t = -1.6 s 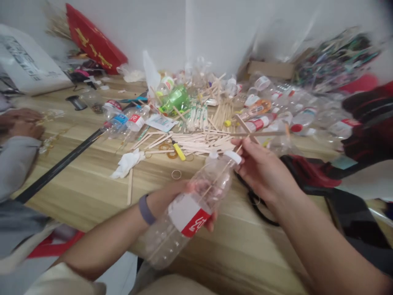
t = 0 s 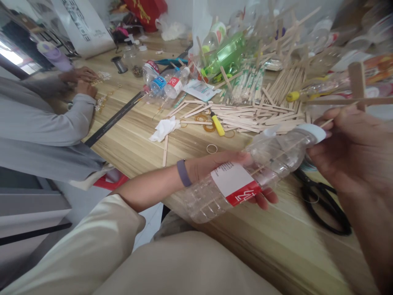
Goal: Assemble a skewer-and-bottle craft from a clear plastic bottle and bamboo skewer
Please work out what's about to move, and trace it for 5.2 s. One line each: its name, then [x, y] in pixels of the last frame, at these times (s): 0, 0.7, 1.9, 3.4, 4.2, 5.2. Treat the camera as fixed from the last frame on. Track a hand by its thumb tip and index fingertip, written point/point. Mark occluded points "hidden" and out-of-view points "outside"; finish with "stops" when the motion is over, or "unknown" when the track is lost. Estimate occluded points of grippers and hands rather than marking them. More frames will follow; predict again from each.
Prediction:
clear plastic bottle with red and white label: [243, 179] [235, 179] [237, 180] [229, 164] [252, 152] [268, 142]
bamboo skewer with crossed wooden blades: [269, 162] [235, 183] [241, 179] [228, 167] [253, 162] [271, 152]
left hand: [244, 154]/[273, 179] [243, 147]/[274, 167] [235, 151]/[275, 174] [226, 122]/[264, 140] [271, 129]/[269, 145] [292, 113]/[280, 134]
right hand: [322, 115]/[326, 116] [322, 151]/[283, 152] [266, 133]/[277, 139] [274, 205]/[250, 198] [284, 197]/[275, 180] [263, 204]/[245, 191]

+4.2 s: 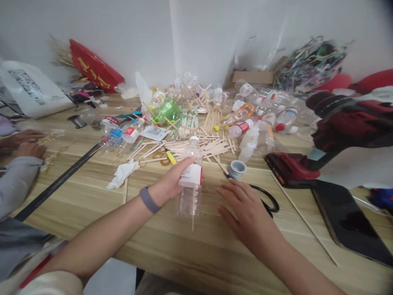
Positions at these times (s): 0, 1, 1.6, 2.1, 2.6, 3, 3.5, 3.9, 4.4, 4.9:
clear plastic bottle with red and white label: [191, 176] [199, 166] [210, 151] [216, 149] [218, 148] [217, 150] [210, 153] [208, 158] [203, 157] [202, 156]
bamboo skewer with crossed wooden blades: [193, 184] [201, 173] [212, 160] [218, 157] [220, 156] [219, 158] [212, 159] [208, 168] [203, 166] [201, 164]
yellow rubber band: hidden hidden hidden hidden [191, 185] [209, 204] [209, 201] [208, 201] [209, 196] [211, 202]
left hand: [196, 157]/[200, 168] [204, 145]/[205, 158] [178, 156]/[178, 160] [182, 162]/[183, 166] [191, 185]/[191, 185] [208, 206]/[215, 209] [216, 195]/[213, 203] [215, 196]/[206, 204] [211, 189]/[206, 201] [211, 189]/[204, 199]
right hand: [221, 205]/[214, 193] [202, 217]/[197, 211] [211, 197]/[208, 182] [215, 195]/[211, 181] [215, 194]/[212, 179] [213, 196]/[209, 181] [205, 202]/[202, 186] [207, 197]/[200, 198] [216, 192]/[219, 209] [205, 213]/[199, 220]

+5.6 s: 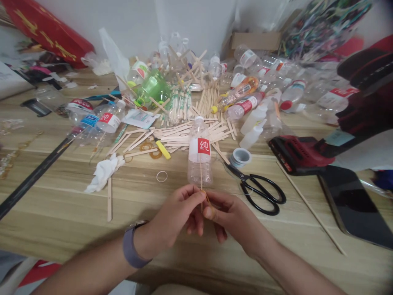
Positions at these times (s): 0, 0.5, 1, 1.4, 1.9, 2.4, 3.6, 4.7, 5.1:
clear plastic bottle with red and white label: [200, 152] [202, 152] [215, 145] [221, 135] [205, 140] [195, 146] [201, 148] [195, 149] [203, 148]
bamboo skewer with crossed wooden blades: [201, 162] [202, 161] [216, 153] [221, 144] [206, 148] [197, 154] [202, 157] [197, 157] [202, 156]
yellow rubber band: [206, 199] [206, 194] [213, 190] [211, 182] [207, 196] [206, 193] [204, 196] stops
left hand: [208, 192]/[205, 203] [210, 191]/[211, 210] [209, 201]/[208, 210] [196, 184]/[201, 185] [207, 201]/[202, 212] [208, 186]/[211, 199] [207, 186]/[212, 198] [206, 186]/[211, 195] [210, 191]/[206, 204]
right hand: [197, 209]/[187, 198] [203, 198]/[204, 202] [209, 185]/[212, 196] [215, 184]/[217, 193] [204, 196]/[209, 206] [202, 195]/[206, 207] [199, 200]/[202, 221] [199, 200]/[201, 220] [201, 200]/[204, 216]

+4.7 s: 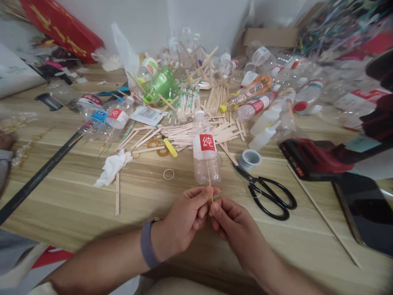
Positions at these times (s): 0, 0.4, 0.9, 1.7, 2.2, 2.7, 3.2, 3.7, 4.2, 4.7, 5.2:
clear plastic bottle with red and white label: [204, 148] [213, 148] [213, 150] [212, 150] [211, 152] [215, 151] [217, 149] [223, 141] [214, 142] [222, 147] [198, 145]
bamboo skewer with crossed wooden blades: [206, 157] [212, 156] [213, 161] [213, 159] [211, 162] [216, 161] [219, 159] [225, 150] [216, 151] [223, 155] [201, 154]
yellow rubber band: [212, 199] [215, 199] [217, 200] [221, 208] [218, 200] [221, 198] [219, 197] [220, 189] [218, 196] [222, 195] [215, 194]
left hand: [215, 187]/[220, 196] [220, 192]/[215, 205] [224, 198]/[214, 203] [224, 195]/[214, 205] [219, 198]/[219, 209] [220, 205]/[223, 208] [222, 216]/[225, 200] [211, 197]/[215, 201] [213, 199]/[205, 212] [227, 200]/[229, 203] [223, 199]/[216, 209]
right hand: [209, 201]/[209, 220] [210, 200]/[212, 217] [215, 197]/[215, 211] [217, 221]/[226, 261] [211, 215]/[218, 219] [218, 198]/[221, 219] [212, 198]/[223, 218] [224, 185]/[231, 202] [219, 196]/[221, 215] [217, 195]/[214, 211] [218, 205]/[215, 207]

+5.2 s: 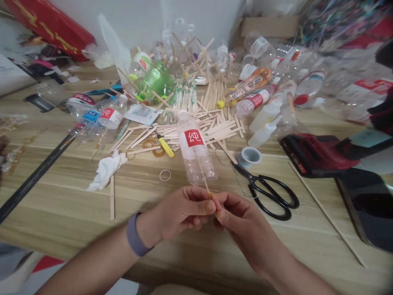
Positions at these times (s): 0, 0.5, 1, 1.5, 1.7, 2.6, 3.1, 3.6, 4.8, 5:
clear plastic bottle with red and white label: [193, 145] [186, 142] [187, 144] [197, 142] [196, 143] [202, 147] [203, 147] [202, 148] [214, 147] [222, 145]
bamboo skewer with crossed wooden blades: [196, 154] [189, 151] [191, 154] [199, 152] [198, 151] [204, 157] [204, 159] [204, 159] [217, 156] [219, 155]
yellow rubber band: [212, 197] [209, 188] [208, 190] [208, 192] [208, 191] [216, 200] [220, 195] [215, 202] [214, 198] [219, 195]
left hand: [220, 203]/[214, 213] [216, 190]/[207, 198] [217, 193]/[208, 202] [217, 196]/[212, 204] [217, 194]/[209, 202] [214, 194]/[210, 195] [211, 195]/[209, 198] [213, 191]/[206, 199] [214, 195]/[213, 202] [218, 204]/[217, 203]
right hand: [215, 210]/[213, 210] [232, 204]/[238, 230] [216, 194]/[215, 196] [216, 190]/[205, 190] [215, 191]/[210, 194] [226, 201]/[251, 221] [238, 188]/[246, 209] [236, 202]/[225, 211] [208, 204]/[216, 218] [214, 201]/[221, 212]

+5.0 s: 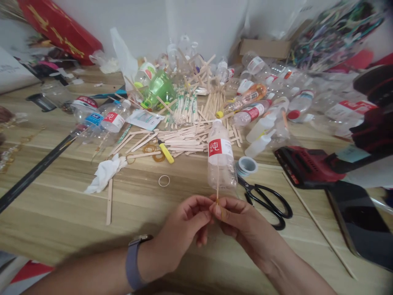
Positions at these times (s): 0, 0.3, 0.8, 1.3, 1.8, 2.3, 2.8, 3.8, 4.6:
clear plastic bottle with red and white label: [221, 154] [220, 154] [225, 156] [236, 148] [236, 148] [209, 147] [203, 145] [188, 150] [202, 152]
bamboo skewer with crossed wooden blades: [218, 163] [222, 163] [223, 165] [234, 157] [234, 154] [208, 152] [201, 146] [191, 160] [204, 162]
yellow rubber band: [217, 202] [213, 205] [214, 202] [213, 204] [212, 198] [209, 206] [210, 209] [207, 212] [207, 202]
left hand: [216, 211]/[214, 211] [218, 219]/[209, 214] [210, 214]/[213, 218] [204, 215]/[197, 218] [193, 197]/[206, 196] [211, 212]/[213, 214] [216, 215]/[207, 217] [214, 202]/[206, 208] [214, 205]/[211, 216]
right hand: [212, 208]/[219, 219] [210, 207]/[214, 215] [211, 202]/[209, 207] [216, 200]/[216, 207] [212, 204]/[212, 212] [205, 210]/[209, 227] [205, 209]/[204, 214] [207, 218]/[223, 256] [201, 211]/[197, 217]

